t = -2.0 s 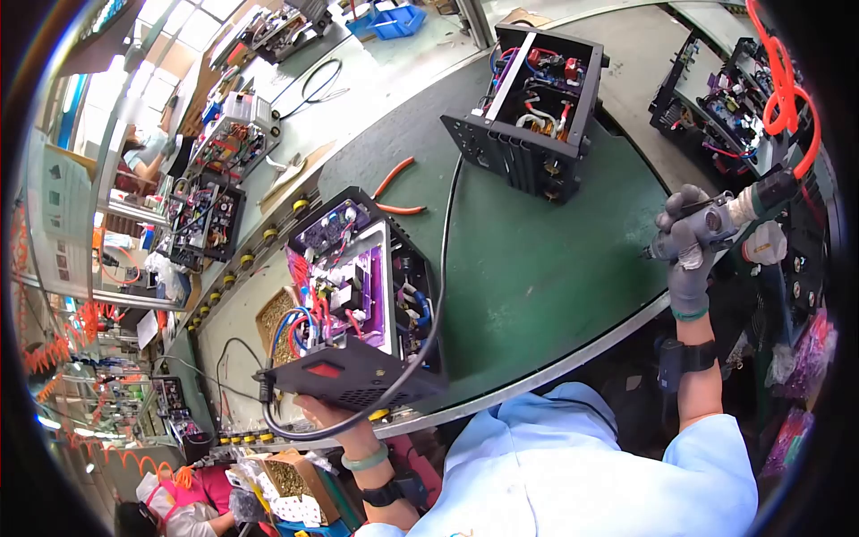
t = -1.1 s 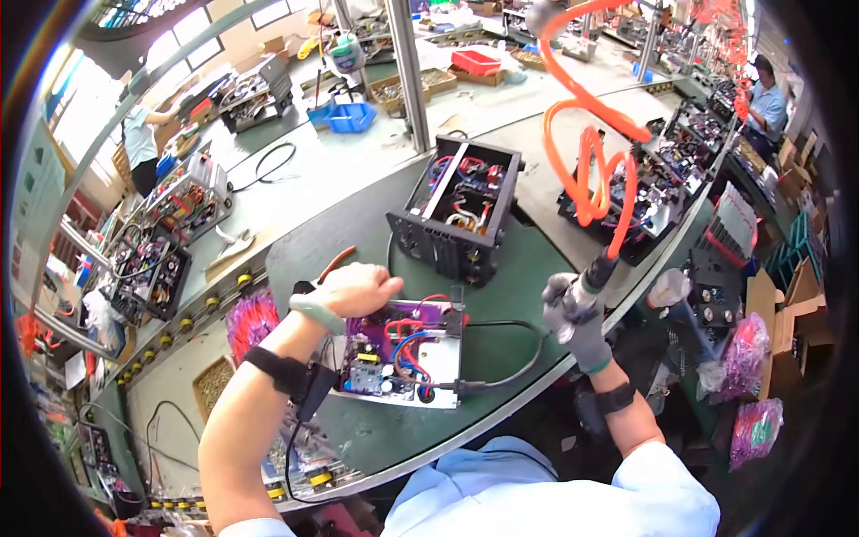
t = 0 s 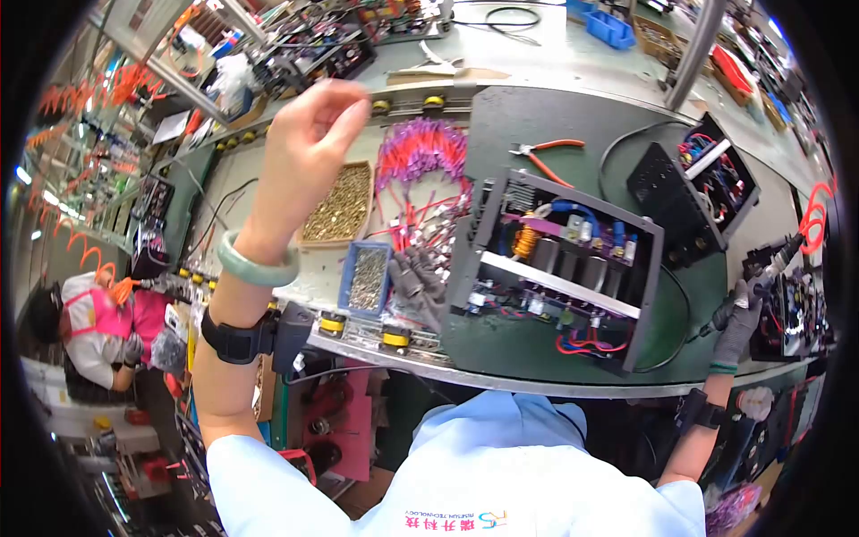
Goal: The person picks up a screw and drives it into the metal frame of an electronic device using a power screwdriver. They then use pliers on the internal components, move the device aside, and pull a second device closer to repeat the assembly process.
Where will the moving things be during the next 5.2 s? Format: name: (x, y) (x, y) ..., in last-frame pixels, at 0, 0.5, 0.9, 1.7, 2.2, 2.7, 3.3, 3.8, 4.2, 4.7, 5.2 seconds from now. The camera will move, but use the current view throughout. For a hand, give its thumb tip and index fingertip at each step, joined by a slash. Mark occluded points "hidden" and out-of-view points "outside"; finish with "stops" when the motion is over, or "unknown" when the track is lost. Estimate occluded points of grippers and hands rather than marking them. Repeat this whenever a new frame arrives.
gray pneumatic screwdriver with orange hose: (752, 289) (719, 287) stops
left hand: (373, 125)/(374, 118) (432, 307)/(417, 316) (364, 349)/(356, 360) (404, 475)/(383, 465) (388, 448)/(388, 416) (400, 387)/(422, 415) (310, 403)/(349, 365) (327, 396)/(364, 389) (368, 330)/(362, 321) (335, 312)/(333, 311) (334, 313)/(337, 310)
right hand: (734, 286)/(743, 280) (755, 307)/(764, 285) (403, 417)/(381, 384) (452, 409)/(454, 392) (396, 446)/(411, 430) (379, 465)/(362, 456) (368, 464)/(354, 453) (356, 482)/(350, 473) (399, 416)/(381, 405) (483, 369)/(470, 358) (489, 374)/(476, 363)

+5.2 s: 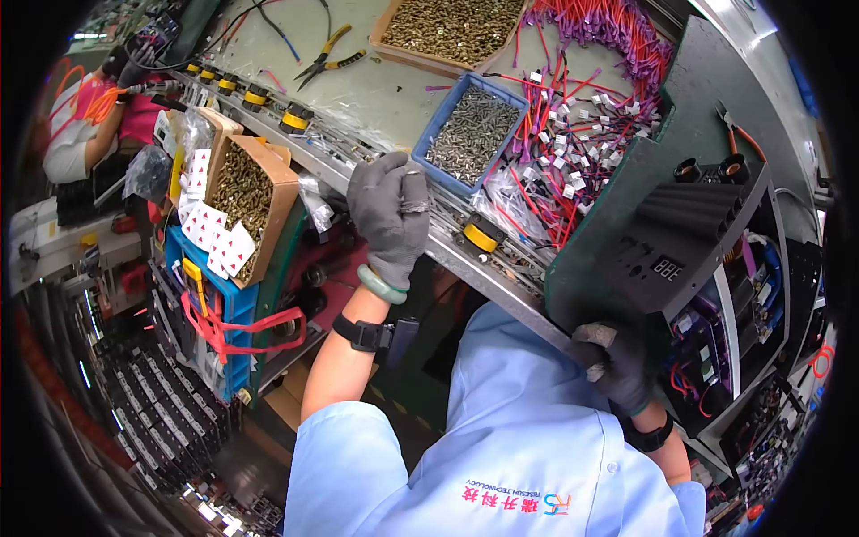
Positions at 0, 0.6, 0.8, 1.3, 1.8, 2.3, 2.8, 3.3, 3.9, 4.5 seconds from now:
left hand: (414, 175)/(417, 169) (414, 177)/(416, 172) (412, 177)/(416, 171) (393, 254)/(379, 229) (480, 200)/(485, 201) (438, 236)/(449, 232) (463, 467)/(498, 379) outside/(723, 489) (740, 489)/(767, 421) (651, 504)/(729, 382)
right hand: (585, 350)/(583, 337) (585, 345)/(582, 334) (582, 345)/(582, 334) (491, 294)/(491, 235) (485, 286)/(492, 240) (491, 300)/(494, 237) (471, 463)/(475, 421) unknown

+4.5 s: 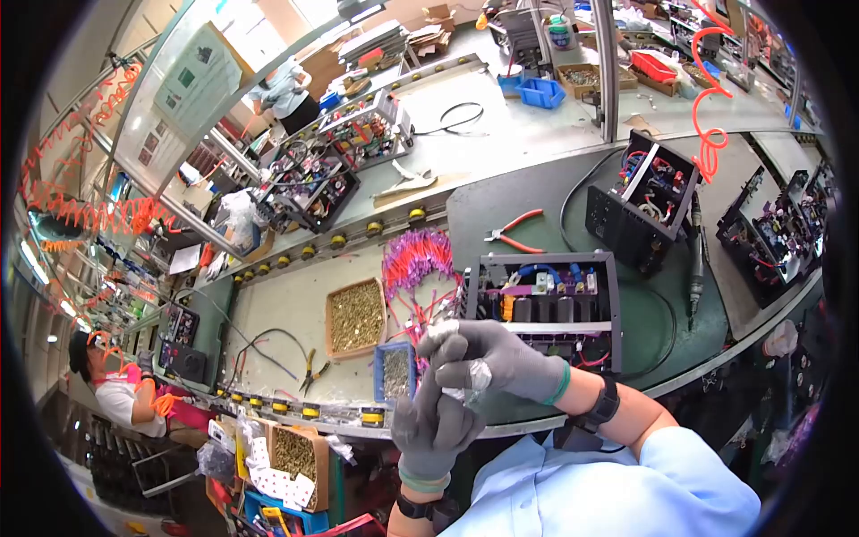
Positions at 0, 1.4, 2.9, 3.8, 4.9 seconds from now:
black open-frame electronic device: (544, 311) (544, 311) (544, 311) (544, 311) (423, 348)
black open-frame electronic device: (642, 201) (642, 201) (642, 201) (642, 201) (574, 220)
green conveyor pallet board: (591, 275) (591, 275) (591, 275) (591, 275) (513, 297)
left hand: (395, 396)/(449, 354) (361, 398)/(435, 323) (428, 355)/(451, 349) (597, 337)/(579, 273) (461, 373)/(447, 326)
right hand: (440, 378)/(423, 352) (423, 404)/(396, 425) (482, 356)/(466, 330) (630, 302)/(639, 242) (602, 279)/(611, 234)

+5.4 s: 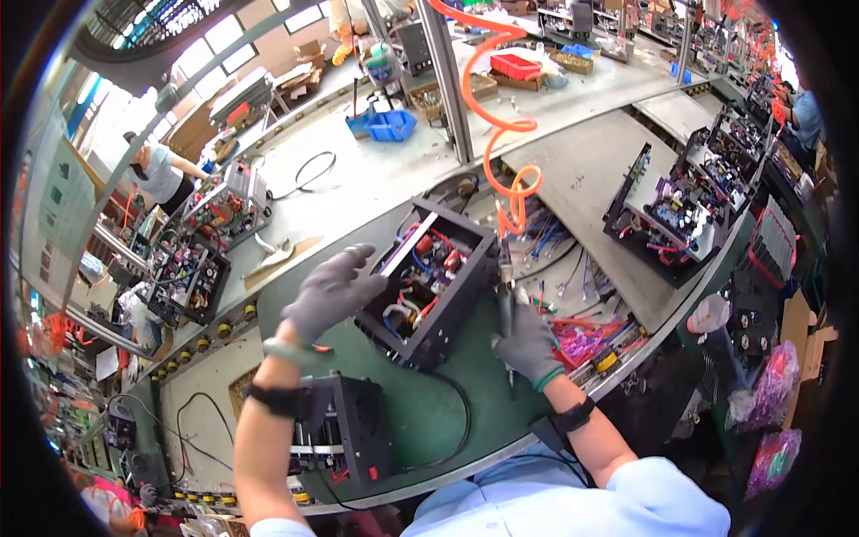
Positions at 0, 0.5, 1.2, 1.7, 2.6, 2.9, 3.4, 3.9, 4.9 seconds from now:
black open-frame electronic device: (329, 427) (329, 427) (329, 427) (329, 427) (329, 427) (318, 422) (319, 416) (315, 399) (342, 384)
black open-frame electronic device: (425, 282) (430, 283) (415, 267) (407, 277) (459, 338) (459, 338) (452, 343) (449, 344) (440, 352)
gray pneumatic screwdriver with orange hose: (507, 302) (544, 322) (544, 327) (546, 322) (511, 394) (515, 380) (563, 385) (547, 420) (412, 445)
green conveyor pallet board: (403, 369) (403, 369) (403, 369) (403, 369) (403, 369) (403, 369) (384, 353) (372, 366) (386, 352)
left hand: (376, 288)/(368, 259) (396, 268)/(397, 261) (413, 293)/(411, 260) (408, 236)/(394, 244) (293, 487)/(267, 452) (320, 477)/(277, 448) (333, 455)/(290, 433) (327, 444)/(284, 425) (296, 478)/(295, 469)
right hand: (498, 341)/(520, 292) (533, 350)/(552, 315) (533, 347)/(551, 312) (535, 346)/(549, 314) (482, 431)/(483, 404) (481, 411)/(473, 390) (495, 443)/(489, 415) (464, 479)/(462, 428) (362, 486)/(339, 458)

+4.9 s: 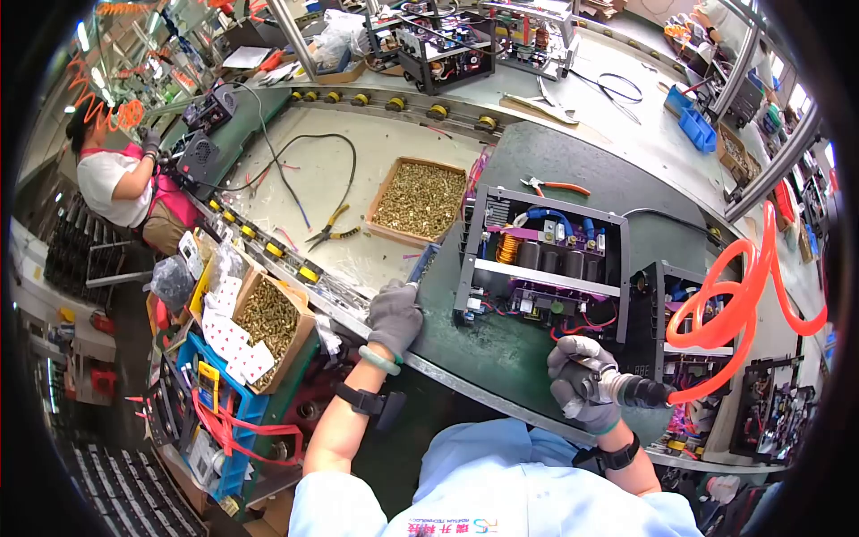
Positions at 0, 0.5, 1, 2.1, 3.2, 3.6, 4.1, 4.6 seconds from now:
black open-frame electronic device: (544, 266) (562, 281) (631, 308) (645, 309) stops
black open-frame electronic device: (685, 336) (693, 340) (737, 363) (743, 355) stops
gray pneumatic screwdriver with orange hose: (611, 385) (642, 398) (681, 404) (665, 401) (791, 388) (798, 402) (784, 431) (777, 431)
green conveyor pallet board: (577, 275) (582, 285) (626, 301) (639, 307) stops
small metal screw: hidden hidden hidden hidden hidden (668, 345) (683, 374) (664, 369)
left hand: (409, 303)/(414, 292) (434, 316)/(432, 313) (494, 341)/(500, 328) (429, 279)/(428, 280) (626, 319)/(635, 339) (667, 328)/(671, 354) (684, 352)/(684, 376) (666, 349)/(664, 375)
right hand: (551, 389)/(564, 347) (586, 394)/(609, 352) (636, 400)/(665, 364) (650, 410)/(664, 371) (773, 413)/(798, 328) (786, 427)/(813, 342) (766, 454)/(808, 386) (741, 461)/(790, 402)

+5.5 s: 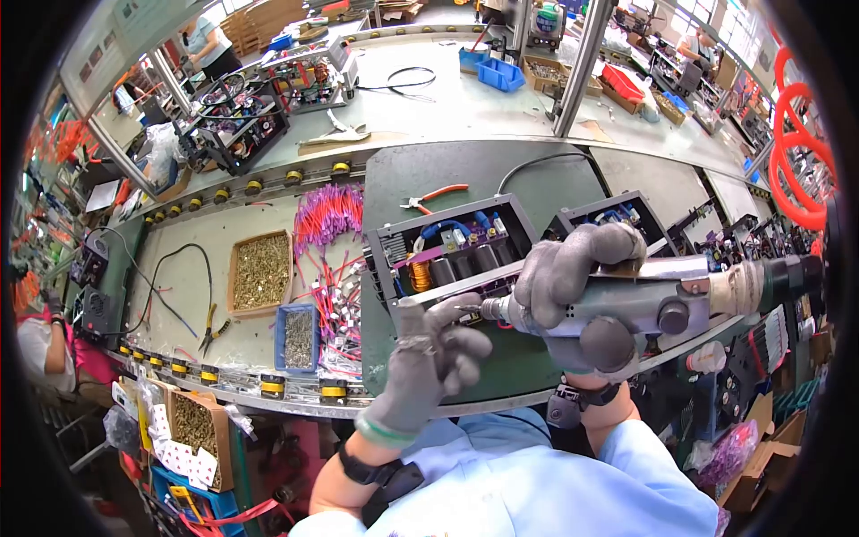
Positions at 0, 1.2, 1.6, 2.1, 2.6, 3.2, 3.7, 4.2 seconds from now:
gray pneumatic screwdriver with orange hose: (644, 298) (401, 170) (350, 203) (360, 195) (525, 231) (531, 369) (537, 367) (547, 371)
left hand: (416, 298)/(476, 314) (411, 321)/(381, 289) (409, 327)/(392, 300) (412, 314)/(393, 300) (392, 324)/(368, 286) (270, 334)/(268, 332) (268, 332)/(265, 332) (307, 340)/(303, 339)
right hand: (607, 353)/(606, 214) (344, 241)/(349, 210) (317, 273)/(315, 233) (324, 262)/(332, 229) (434, 315)/(418, 259) (467, 380)/(479, 347) (473, 377)/(485, 340) (486, 377)/(490, 345)

